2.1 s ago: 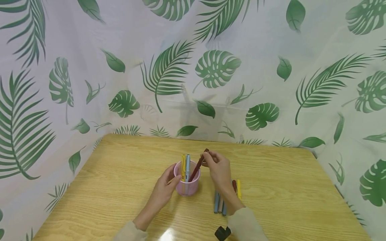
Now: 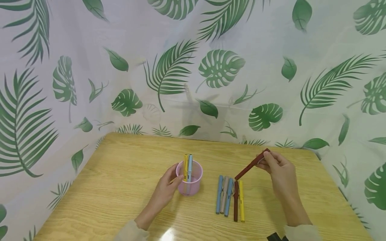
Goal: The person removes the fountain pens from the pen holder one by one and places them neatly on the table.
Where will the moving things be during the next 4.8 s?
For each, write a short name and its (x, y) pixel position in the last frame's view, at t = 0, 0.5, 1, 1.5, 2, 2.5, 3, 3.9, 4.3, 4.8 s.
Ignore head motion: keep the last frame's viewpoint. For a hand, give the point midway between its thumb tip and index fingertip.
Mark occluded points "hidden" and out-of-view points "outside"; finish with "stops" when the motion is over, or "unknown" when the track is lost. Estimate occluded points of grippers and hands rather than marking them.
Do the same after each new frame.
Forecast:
dark red fountain pen: (252, 164) (263, 171) (267, 179) (263, 189) (258, 195) (255, 200) (253, 204) (251, 205) stops
right hand: (261, 150) (271, 155) (271, 160) (267, 166) (260, 172) (256, 176) (254, 179) (252, 180) (253, 180) (254, 175)

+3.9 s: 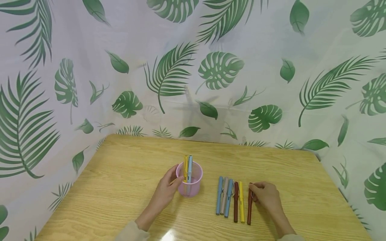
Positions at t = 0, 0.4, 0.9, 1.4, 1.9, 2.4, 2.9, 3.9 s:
right hand: (252, 181) (253, 181) (254, 175) (244, 168) (227, 159) (210, 154) (200, 154) (198, 157)

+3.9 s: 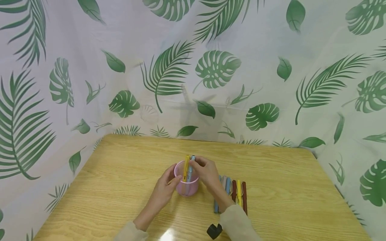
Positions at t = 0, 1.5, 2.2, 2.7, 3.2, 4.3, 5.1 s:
light blue fountain pen: (190, 173) (202, 167) (212, 165) (221, 163) (237, 166) (264, 176) (265, 194)
right hand: (196, 156) (216, 157) (226, 156) (234, 154) (248, 154) (270, 162) (266, 173)

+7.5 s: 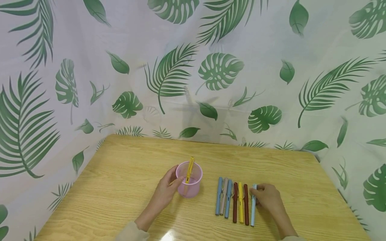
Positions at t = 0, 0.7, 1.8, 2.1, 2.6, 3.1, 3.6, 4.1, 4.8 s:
yellow fountain pen: (189, 174) (189, 174) (189, 174) (189, 174) (189, 174) (189, 174) (189, 174) (192, 173) (198, 168)
right hand: (254, 184) (254, 181) (226, 162) (216, 159) (204, 158) (196, 158) (197, 158) (202, 158) (211, 154)

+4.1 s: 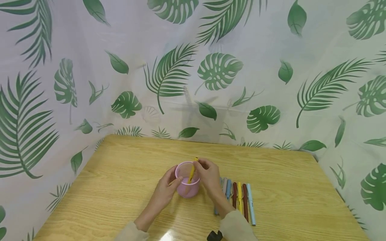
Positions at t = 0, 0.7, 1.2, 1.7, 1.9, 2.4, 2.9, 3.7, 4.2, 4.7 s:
yellow fountain pen: (192, 173) (198, 168) (203, 167) (209, 165) (212, 164) (217, 163) (230, 163) (260, 172) (269, 177) (273, 185)
right hand: (201, 158) (210, 154) (218, 154) (224, 155) (227, 154) (232, 153) (244, 152) (271, 158) (277, 161) (277, 166)

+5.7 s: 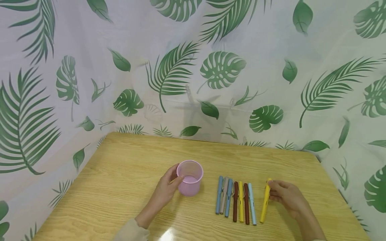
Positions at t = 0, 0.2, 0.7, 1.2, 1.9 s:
yellow fountain pen: (266, 200) (264, 202) (262, 203) (261, 204) (257, 204)
right hand: (266, 177) (265, 179) (262, 180) stops

